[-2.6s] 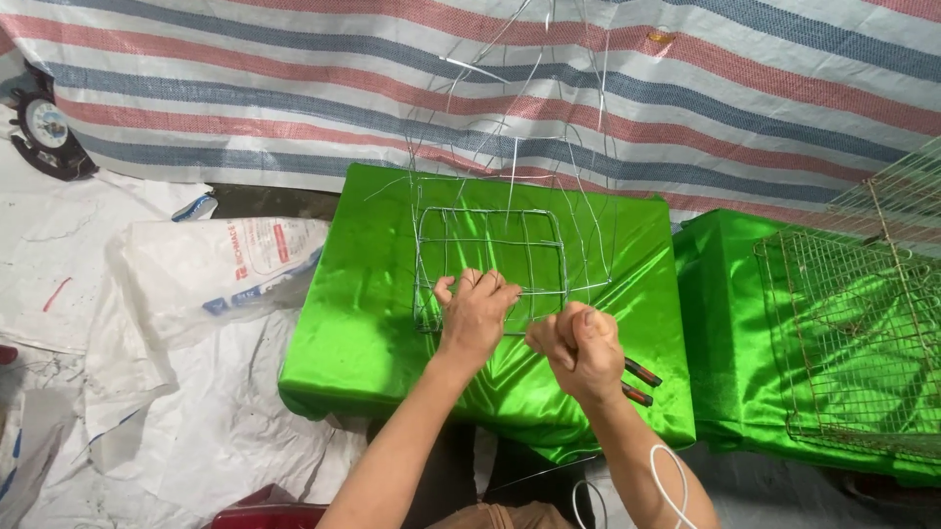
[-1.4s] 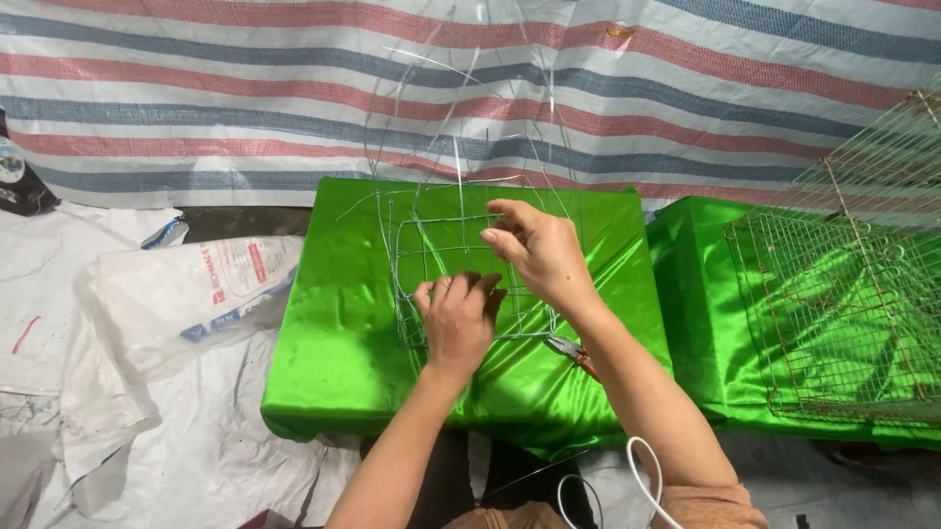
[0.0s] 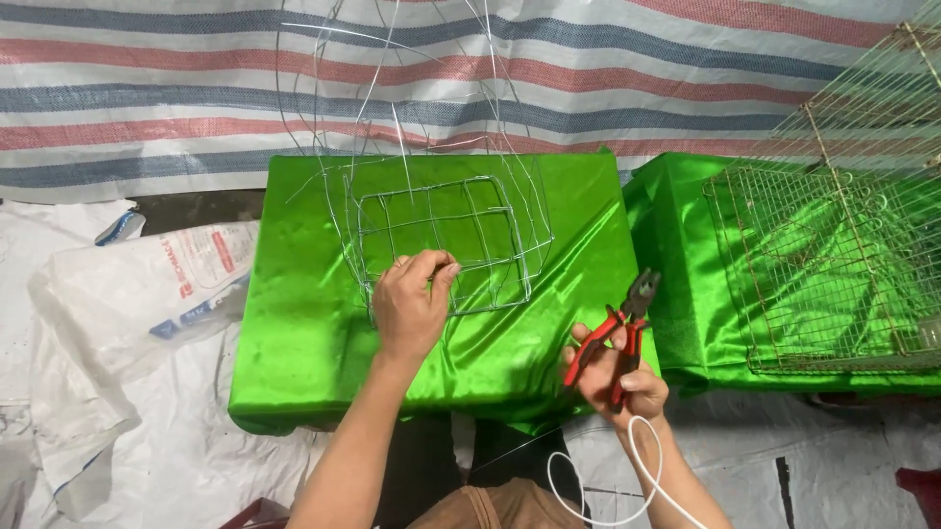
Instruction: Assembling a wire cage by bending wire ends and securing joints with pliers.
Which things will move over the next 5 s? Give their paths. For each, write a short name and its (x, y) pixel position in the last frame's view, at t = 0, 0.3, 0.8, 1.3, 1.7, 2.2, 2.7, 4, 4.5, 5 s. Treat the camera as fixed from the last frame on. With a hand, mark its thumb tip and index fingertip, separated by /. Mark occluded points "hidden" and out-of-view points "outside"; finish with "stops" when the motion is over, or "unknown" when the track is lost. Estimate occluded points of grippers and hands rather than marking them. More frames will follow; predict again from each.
red and black pliers: (620, 331) (575, 309) (522, 259) (523, 257) (525, 255) (526, 253) (528, 251) (597, 315) stops
left hand: (452, 264)/(452, 267) (459, 264)/(456, 267) (459, 264)/(458, 267) (461, 264)/(457, 270) (464, 263)/(457, 272) (464, 263)/(456, 272) (462, 260)/(456, 272) (443, 224)/(436, 217) (442, 203)/(435, 197) (432, 292)/(423, 285)
right hand: (617, 387)/(620, 348) (591, 337)/(572, 314) (593, 260)/(531, 247) (583, 253)/(524, 237) (572, 254)/(528, 231) (560, 258)/(531, 229) (584, 236)/(537, 227) (568, 338)/(576, 313) (456, 278)/(450, 262) (454, 271)/(450, 257)

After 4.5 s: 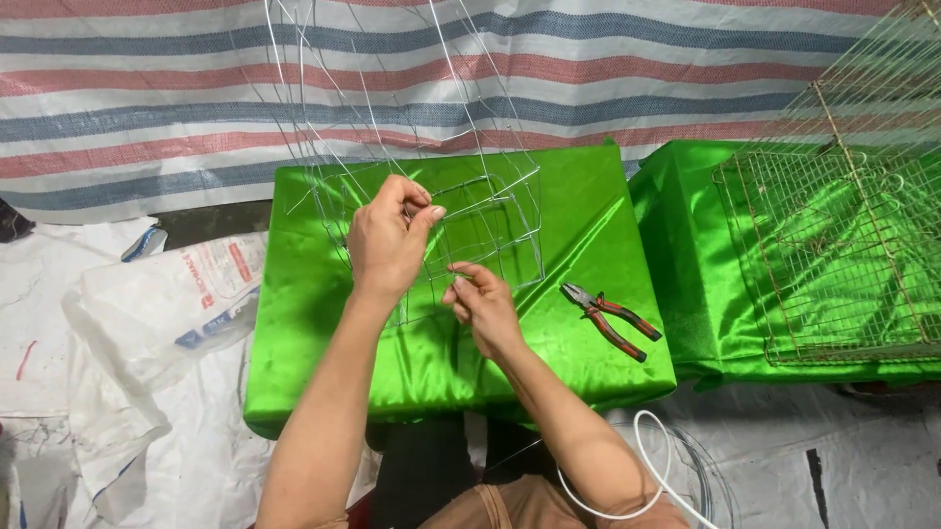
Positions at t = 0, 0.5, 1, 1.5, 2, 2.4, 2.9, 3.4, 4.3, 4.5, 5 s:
unfinished silver wire cage: (429, 188) (431, 186) (428, 183) (436, 187) (437, 188) (436, 189) (438, 215) (441, 241) (445, 245) (445, 242) (453, 239)
left hand: (434, 207)/(426, 202) (426, 298)/(419, 290) (436, 302)/(441, 297) (428, 289)/(436, 295) (452, 296)/(446, 286) (420, 300)/(433, 286) (453, 317)/(452, 305) (450, 340)/(457, 324) (464, 343)/(467, 329) (470, 338)/(473, 324) (482, 343)/(470, 310)
right hand: (458, 280)/(451, 264) (455, 273)/(450, 259) (453, 268)/(454, 245) (451, 283)/(453, 266) (456, 281)/(462, 277) (458, 287)/(460, 285) (467, 335)/(452, 329) (465, 385)/(459, 378) (472, 387)/(474, 367) (478, 376)/(475, 362) (482, 364)/(472, 354)

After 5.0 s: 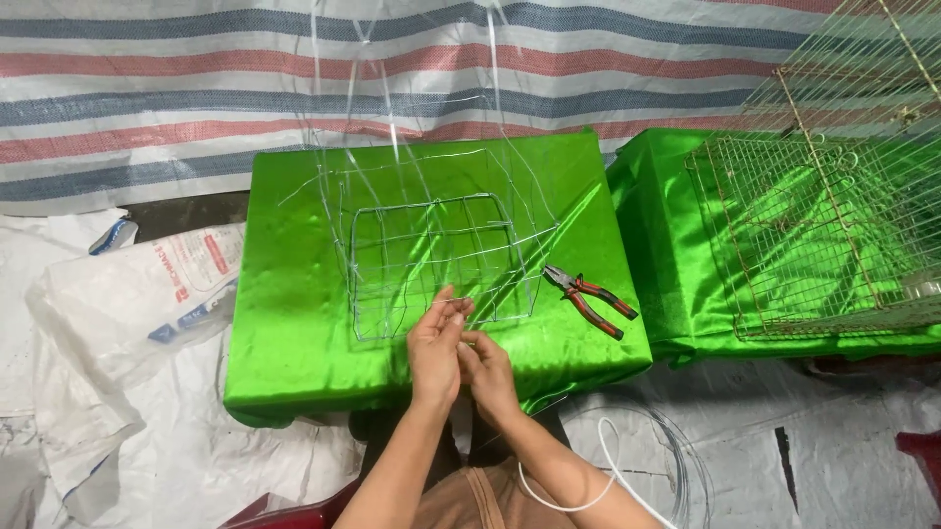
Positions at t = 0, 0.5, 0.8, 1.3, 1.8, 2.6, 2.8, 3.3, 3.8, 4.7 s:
unfinished silver wire cage: (434, 217) (418, 218) (421, 216) (422, 220) (410, 234) (412, 232) (415, 223) (420, 213) (426, 207) (430, 244)
left hand: (463, 318)/(451, 286) (441, 332)/(445, 314) (433, 349)/(447, 336) (430, 373)/(435, 343) (428, 369)/(437, 356) (433, 350)/(438, 343) (448, 354)/(444, 332) (444, 335)/(438, 317) (442, 319)/(428, 304) (412, 351)/(397, 335)
right hand: (463, 342)/(454, 332) (459, 330)/(454, 320) (438, 331)/(447, 322) (441, 334)/(444, 315) (435, 305)/(430, 305) (418, 273)/(426, 279) (420, 261)/(429, 266) (414, 241)/(424, 246) (449, 332)/(451, 325) (445, 374)/(433, 363)

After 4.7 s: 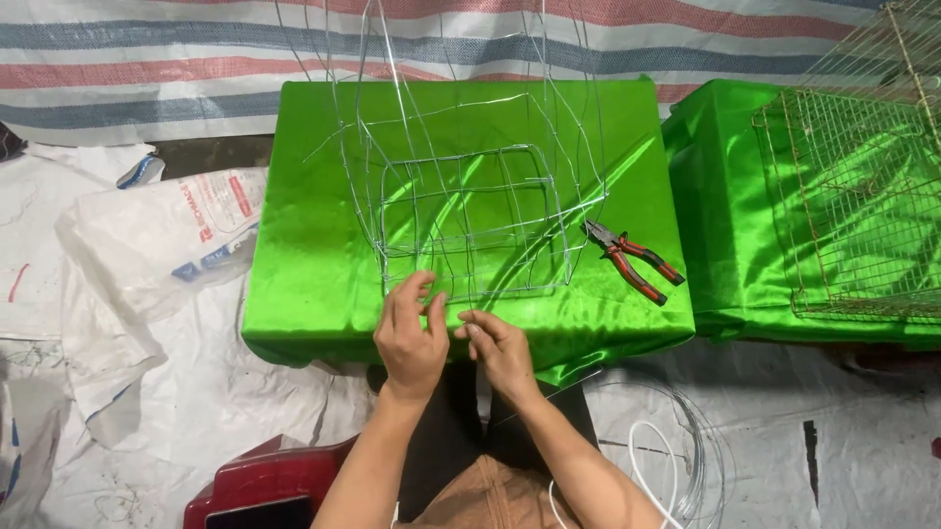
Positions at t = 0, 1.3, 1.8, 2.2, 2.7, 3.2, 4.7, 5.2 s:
unfinished silver wire cage: (468, 179) (475, 169) (476, 158) (472, 160) (473, 162) (470, 159) (476, 155) (471, 169)
left hand: (441, 291)/(427, 271) (475, 255)/(465, 266) (481, 248)/(468, 257) (475, 239)/(471, 242) (468, 284)/(473, 274) (464, 278)/(465, 273) (456, 286)/(467, 282) (464, 288)/(469, 279)
right hand: (470, 324)/(459, 312) (491, 306)/(483, 298) (485, 301)/(491, 286) (485, 289)/(481, 281) (487, 277)/(484, 271) (477, 278)/(475, 265) (470, 247)/(474, 202) (501, 272)/(494, 248)

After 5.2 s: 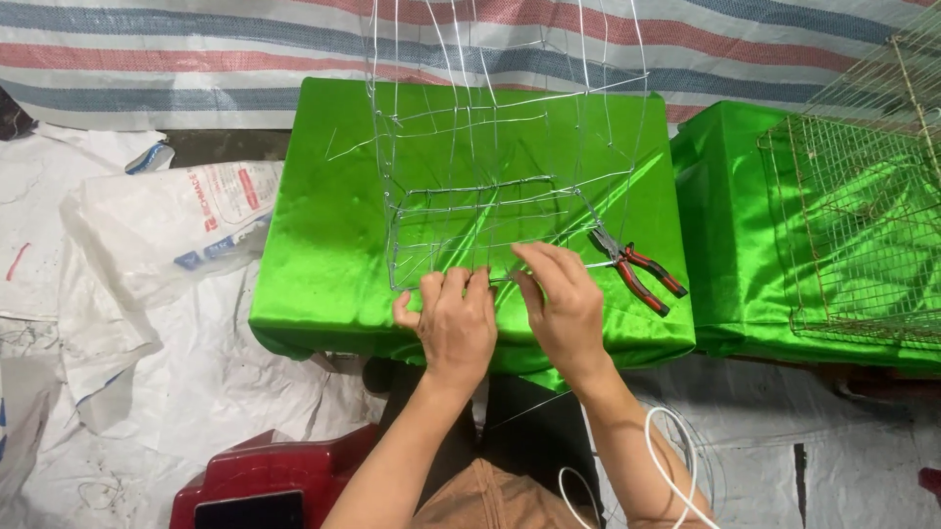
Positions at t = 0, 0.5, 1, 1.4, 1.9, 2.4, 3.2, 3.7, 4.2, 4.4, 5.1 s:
unfinished silver wire cage: (493, 169) (499, 169) (496, 168) (499, 173) (502, 198) (496, 213) stops
left hand: (478, 285)/(483, 277) (483, 292)/(485, 280) (470, 285)/(479, 286) (487, 280)/(484, 293) (482, 314)/(486, 332) (494, 338)/(486, 338) (500, 338)/(474, 330) (499, 339)/(479, 336) (497, 336)/(475, 338) (495, 336)/(471, 332) (500, 345)/(490, 338)
right hand: (517, 270)/(512, 246) (518, 272)/(509, 266) (514, 276)/(491, 260) (528, 288)/(500, 279) (508, 339)/(504, 319) (504, 332)/(492, 342) (511, 341)/(501, 327) (498, 335)/(486, 320) (501, 330)/(500, 335) (507, 362)/(507, 346) (519, 328)/(494, 353)

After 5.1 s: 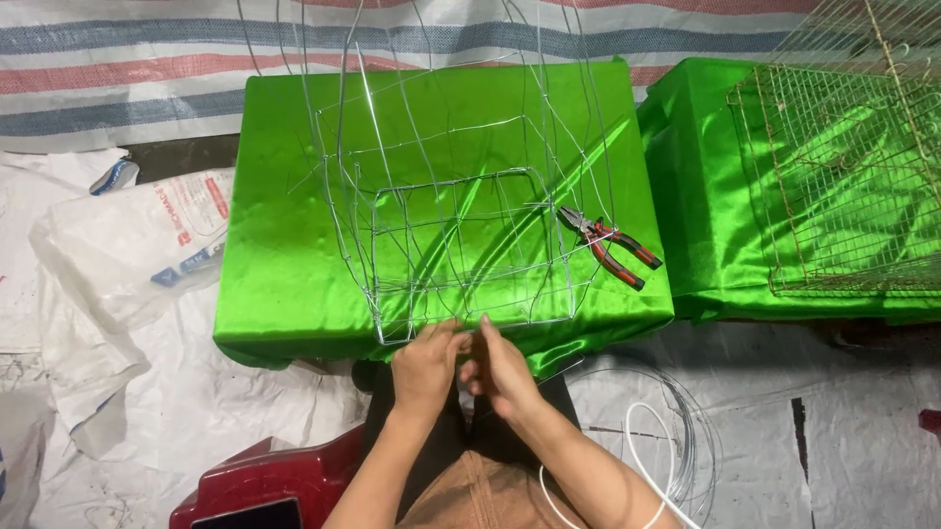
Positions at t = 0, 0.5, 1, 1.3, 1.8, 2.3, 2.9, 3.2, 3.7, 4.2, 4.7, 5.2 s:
unfinished silver wire cage: (448, 206) (454, 208) (462, 215) (451, 215) (469, 206) (465, 209) (455, 208) (452, 209) (446, 203) (448, 210) (441, 218) (442, 221)
left hand: (469, 336)/(459, 329) (467, 338)/(462, 342) (465, 340)/(463, 343) (459, 338)/(456, 347) (469, 328)/(460, 329) (476, 334)/(463, 344) (469, 341)/(460, 338) (470, 338)/(458, 348) (451, 325)/(443, 335) (435, 330)/(437, 329) (454, 344)/(451, 347) (456, 348)/(454, 356)
right hand: (486, 317)/(464, 344) (468, 327)/(464, 343) (469, 341)/(469, 352) (458, 345)/(459, 348) (479, 350)/(498, 343) (481, 339)/(497, 339) (477, 350)/(495, 338) (476, 333)/(493, 338) (523, 356)/(530, 349) (523, 356)/(514, 349) (475, 342)/(464, 339) (473, 345)/(466, 344)

